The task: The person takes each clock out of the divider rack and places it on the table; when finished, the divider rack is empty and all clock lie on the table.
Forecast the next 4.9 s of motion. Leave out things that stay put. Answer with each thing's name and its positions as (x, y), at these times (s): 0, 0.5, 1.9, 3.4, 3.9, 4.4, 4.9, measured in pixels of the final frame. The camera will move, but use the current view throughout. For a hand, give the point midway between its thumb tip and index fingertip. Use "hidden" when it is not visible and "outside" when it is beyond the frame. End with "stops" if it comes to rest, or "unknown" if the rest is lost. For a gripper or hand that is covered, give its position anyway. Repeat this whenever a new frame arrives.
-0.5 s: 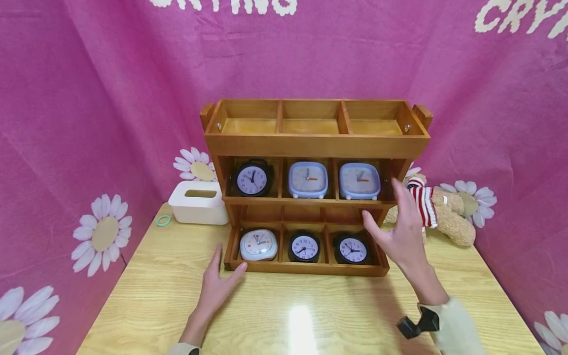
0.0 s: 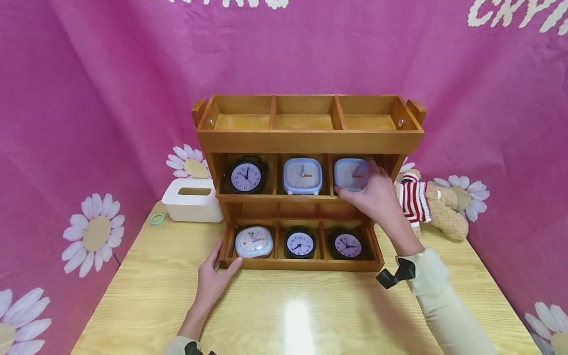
light blue square alarm clock: (352, 175) (352, 173) (387, 200) (422, 256) stops
right hand: (351, 176) (350, 176) (387, 197) (422, 251) (423, 254) (429, 255) (438, 243)

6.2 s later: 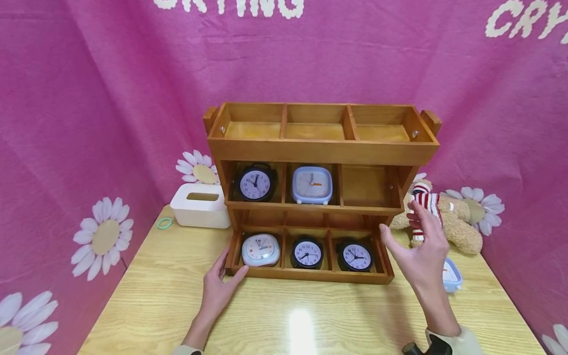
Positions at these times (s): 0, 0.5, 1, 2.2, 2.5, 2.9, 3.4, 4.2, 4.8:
light blue square alarm clock: (312, 184) (312, 184) (312, 184) (310, 183) (309, 183) (309, 183) (316, 181) (345, 208) (398, 238)
right hand: (394, 214) (369, 201) (334, 189) (311, 184) (311, 186) (310, 184) (318, 178) (347, 206) (397, 235)

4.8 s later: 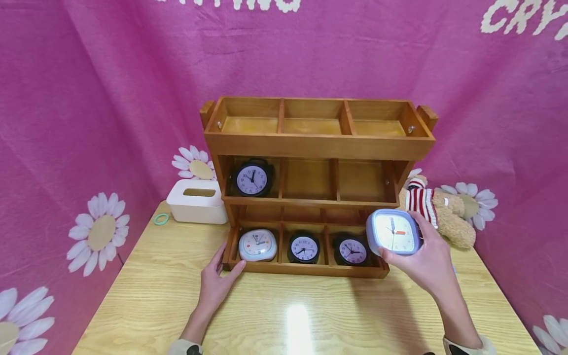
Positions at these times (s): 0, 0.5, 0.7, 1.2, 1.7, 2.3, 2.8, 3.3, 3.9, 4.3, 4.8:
light blue square alarm clock: (393, 233) (413, 247) (422, 251) (446, 262) (476, 260) (479, 271) stops
right hand: (392, 229) (412, 243) (420, 247) (443, 256) (474, 253) (479, 262) (480, 263) (480, 254) (463, 239) (439, 231) (400, 218)

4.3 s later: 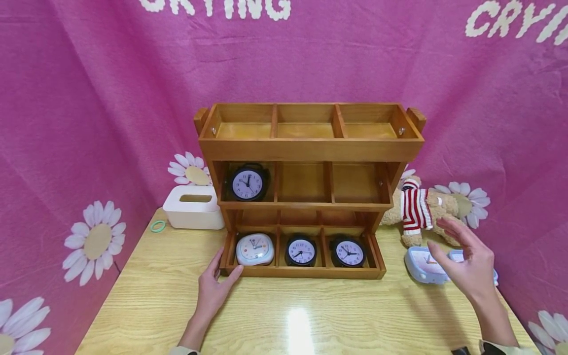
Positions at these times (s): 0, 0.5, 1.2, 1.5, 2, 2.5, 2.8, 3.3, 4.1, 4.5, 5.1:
black twin-bell alarm clock: (248, 183) (248, 183) (248, 183) (248, 183) (248, 183) (248, 183) (247, 183) (247, 183) (246, 178) (253, 183) (277, 207)
right hand: (433, 230) (394, 218) (334, 203) (303, 198) (268, 193) (251, 182) (250, 186) (247, 190) (247, 179) (254, 182) (276, 205)

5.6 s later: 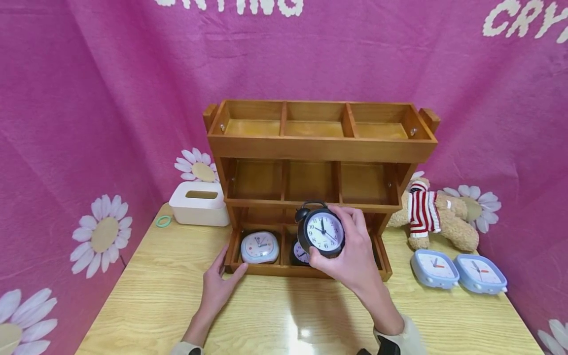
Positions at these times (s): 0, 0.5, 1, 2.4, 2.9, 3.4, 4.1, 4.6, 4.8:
black twin-bell alarm clock: (323, 232) (354, 253) (395, 283) (500, 326) (499, 321) (504, 325) stops
right hand: (321, 227) (352, 247) (390, 276) (497, 317) (489, 295) (416, 268) (383, 259) stops

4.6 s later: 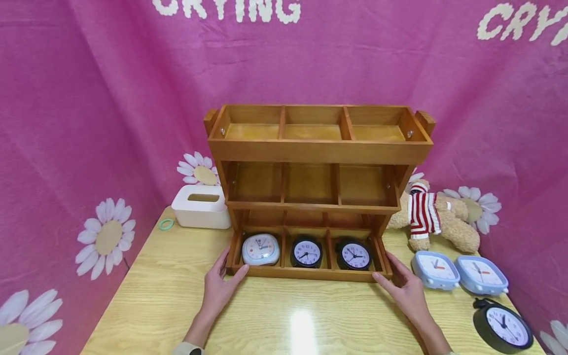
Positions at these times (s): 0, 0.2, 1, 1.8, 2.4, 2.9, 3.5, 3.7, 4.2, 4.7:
white oval alarm clock: (260, 249) (260, 249) (261, 249) (261, 248) (261, 247) (261, 246) (259, 243) (256, 246) (228, 249) (209, 241)
left hand: (243, 252) (244, 251) (265, 245) (271, 247) (271, 245) (273, 246) (269, 242) (265, 245) (238, 247) (218, 240)

